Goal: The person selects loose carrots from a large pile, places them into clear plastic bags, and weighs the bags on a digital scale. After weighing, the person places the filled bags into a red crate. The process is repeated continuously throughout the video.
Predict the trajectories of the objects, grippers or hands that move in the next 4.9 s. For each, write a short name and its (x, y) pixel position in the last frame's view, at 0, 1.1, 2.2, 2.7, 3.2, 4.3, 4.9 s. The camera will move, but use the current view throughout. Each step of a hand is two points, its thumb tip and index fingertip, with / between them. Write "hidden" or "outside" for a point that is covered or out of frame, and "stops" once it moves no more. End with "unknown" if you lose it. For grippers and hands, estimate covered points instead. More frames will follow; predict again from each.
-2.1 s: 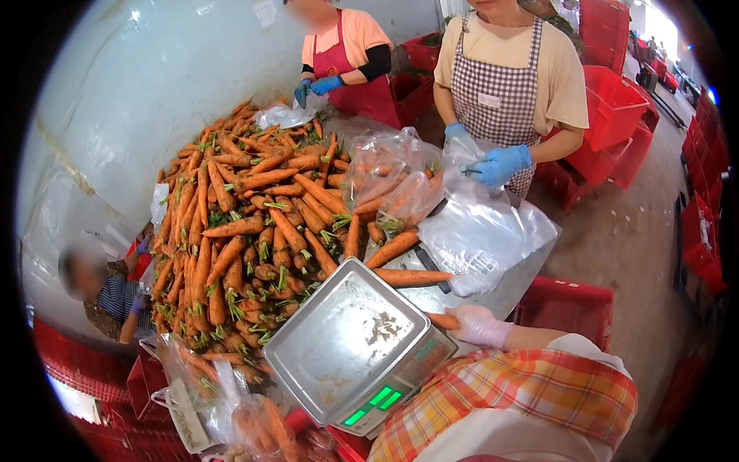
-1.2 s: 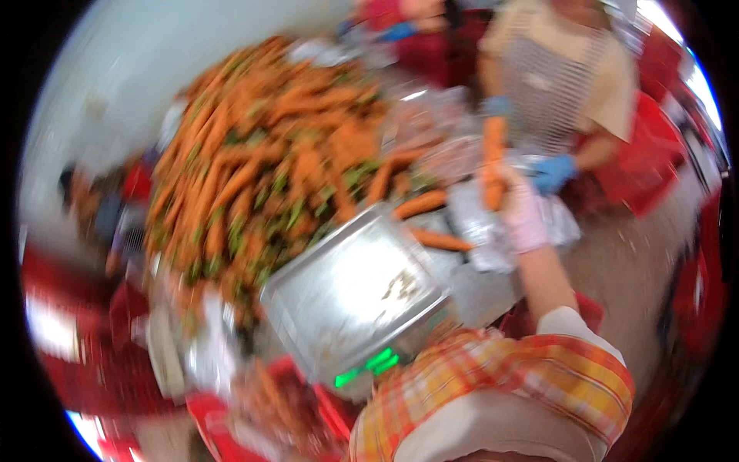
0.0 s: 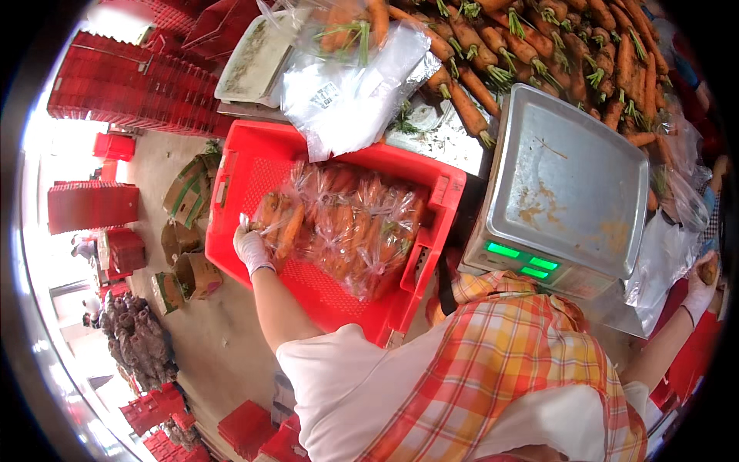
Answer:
loose orange carrot: (708, 271) (566, 349) (566, 349) (566, 349) (566, 349) hidden hidden
clear plastic bag of carrots: (664, 181) (664, 181) (665, 180) (715, 187) (620, 182) (578, 196) (566, 183)
left hand: (252, 226)/(255, 222) (377, 178)/(376, 177) (392, 133)/(361, 118) (521, 90)/(494, 40) (628, 123)/(620, 97) (708, 262)/(633, 141) (684, 229)/(602, 123)
right hand: (715, 266)/(714, 253) (585, 433)/(588, 418) (694, 180)/(686, 177) unknown

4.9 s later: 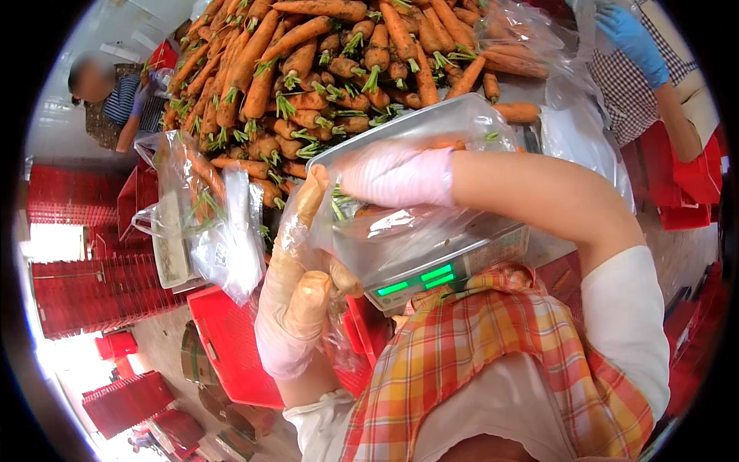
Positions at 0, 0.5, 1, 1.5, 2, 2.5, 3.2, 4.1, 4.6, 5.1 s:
clear plastic bag of carrots: (393, 206) (401, 201) (404, 198) (400, 194) (408, 193) (402, 208) (405, 194) (393, 206) (417, 210) (411, 211)
thick dirt-speckled carrot: hidden hidden hidden (400, 183) (400, 183) (400, 183) (400, 183) (400, 183) (404, 200) (396, 188)
left hand: (318, 288)/(315, 185) (286, 261)/(306, 167) (286, 258)/(302, 177) (301, 252)/(304, 177) (295, 221)/(285, 159) (303, 250)/(291, 180) (289, 235)/(285, 174) (221, 249)/(197, 221) (364, 232)/(351, 220) (353, 210)/(348, 204)
right hand: (342, 197)/(336, 199) (367, 187)/(356, 185) (369, 191)/(367, 189) (389, 101)/(379, 94) (376, 225)/(364, 219) (378, 180)/(383, 171) (344, 83)/(334, 48) (417, 174)/(415, 163) (400, 204)/(404, 193) (405, 211)/(386, 177)

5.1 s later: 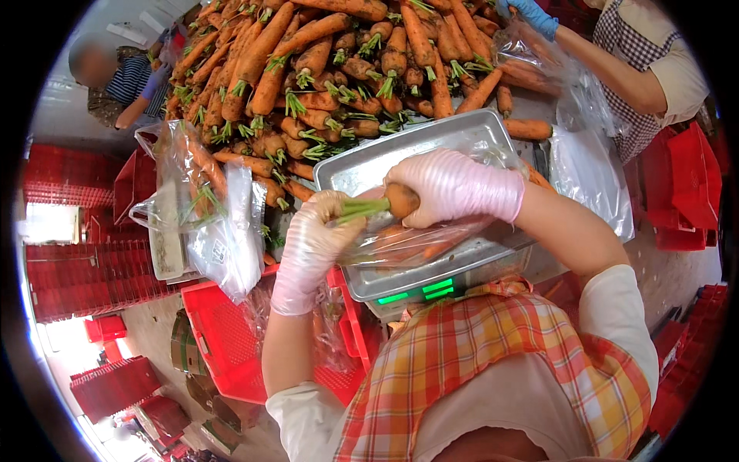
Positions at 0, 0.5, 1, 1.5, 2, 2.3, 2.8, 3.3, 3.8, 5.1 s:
clear plastic bag of carrots: (416, 219) (419, 217) (434, 219) (433, 218) (436, 218) (441, 219) (435, 219) (456, 205) (449, 196) (448, 201)
thick dirt-speckled carrot: (406, 200) (410, 174) (413, 196) (416, 218) (417, 221) (407, 223) (432, 231) (432, 231) (432, 231) (443, 230)
left hand: (362, 219)/(357, 212) (308, 166)/(311, 162) (413, 154)/(392, 116) (352, 203)/(299, 167) (365, 247)/(326, 196) (387, 225)/(372, 196) (327, 267)/(329, 223) (331, 281)/(326, 226) (337, 292)/(336, 222) (364, 344)/(378, 279)
right hand: (413, 224)/(396, 187) (407, 208)/(387, 162) (411, 219)/(409, 188) (411, 246)/(383, 207) (414, 240)/(396, 205) (403, 235)/(394, 207) (451, 188)/(445, 172) (501, 162)/(486, 148) (520, 155)/(507, 150) (494, 201)/(489, 188)

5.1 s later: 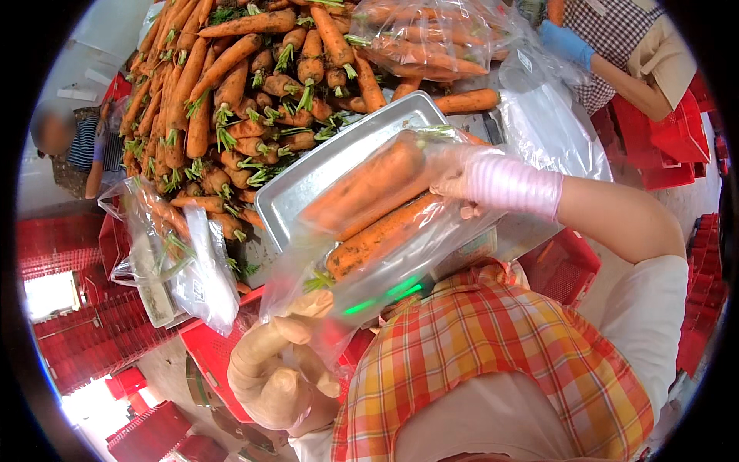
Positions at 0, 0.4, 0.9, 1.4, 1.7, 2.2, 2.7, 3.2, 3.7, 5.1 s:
clear plastic bag of carrots: (375, 208) (377, 211) (378, 222) (390, 233) (383, 249) (383, 249) (402, 264) (365, 231) (404, 216) (380, 258)
thick dirt-speckled carrot: (381, 237) (388, 237) (383, 245) (393, 245) (391, 254) (391, 254) (391, 254) (378, 226) (500, 99) hidden
long tapered carrot: (473, 139) (473, 139) (473, 139) (473, 139) (473, 139) (473, 139) (473, 139) hidden hidden (493, 204)
left hand: (283, 382)/(293, 316) (296, 386)/(302, 314) (240, 359)/(242, 276) (272, 396)/(233, 282) (258, 419)/(123, 348) (397, 350)/(172, 309) (333, 369)/(231, 298) (318, 354)/(220, 279) (218, 340)/(168, 272) (216, 314)/(177, 235)
right hand: (439, 189)/(434, 175) (464, 202)/(449, 183) (457, 213)/(461, 206) (484, 190)/(469, 169) (505, 199)/(468, 146) (515, 198)/(521, 82) (550, 155)/(535, 136) (438, 229)/(423, 206) (538, 180)/(522, 138) (561, 234)/(544, 192)

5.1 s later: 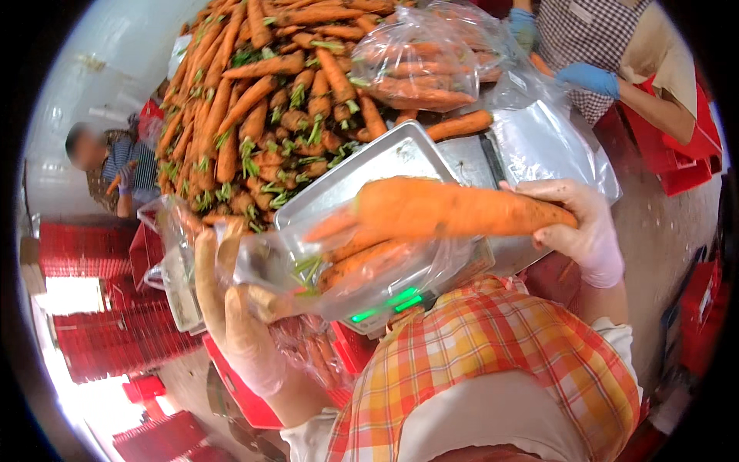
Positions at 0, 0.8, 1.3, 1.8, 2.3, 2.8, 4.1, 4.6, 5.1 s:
clear plastic bag of carrots: (358, 256) (315, 291) (349, 266) (348, 297) (355, 269) (385, 238) (271, 400) (275, 369) (265, 362)
clear plastic bag of slender carrots: (416, 69) (416, 69) (416, 69) (416, 69) (416, 69) (416, 69) (416, 69) (366, 121) (274, 239)
long tapered carrot: (456, 210) (317, 275) (354, 255) hidden hidden hidden hidden hidden hidden
left hand: (226, 285)/(205, 232) (169, 324)/(143, 300) (245, 294)/(221, 274) (332, 210)/(329, 141) (301, 225)/(295, 180) (352, 253)/(349, 194) (248, 410)/(245, 404) (258, 386)/(264, 383) (240, 365)/(230, 362)
right hand: (527, 235)/(511, 197) (276, 226)/(252, 183) (428, 170)/(412, 123) (341, 243)/(316, 223) (389, 246)/(361, 228) (400, 259)/(389, 255) (389, 18)/(371, 8) unknown

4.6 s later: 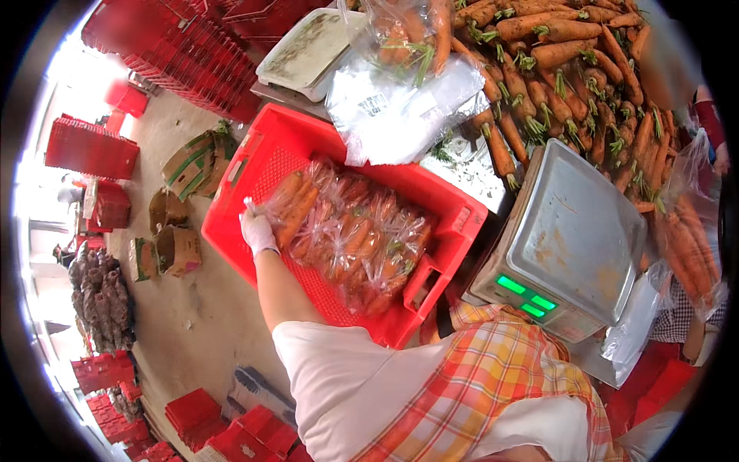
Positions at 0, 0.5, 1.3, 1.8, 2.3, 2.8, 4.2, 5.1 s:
clear plastic bag of carrots: (291, 206) (316, 198) hidden hidden hidden hidden hidden hidden
clear plastic bag of slender carrots: (663, 210) (656, 217) (688, 329) (617, 244) (610, 256) (604, 260) (595, 250) (622, 259)
left hand: (257, 203)/(265, 206) (289, 172)/(281, 157) (664, 209)/(653, 84) (601, 109)/(616, 83) (649, 309)/(656, 212) (600, 338)/(616, 241) (576, 223)/(585, 193) (656, 265)/(641, 189)

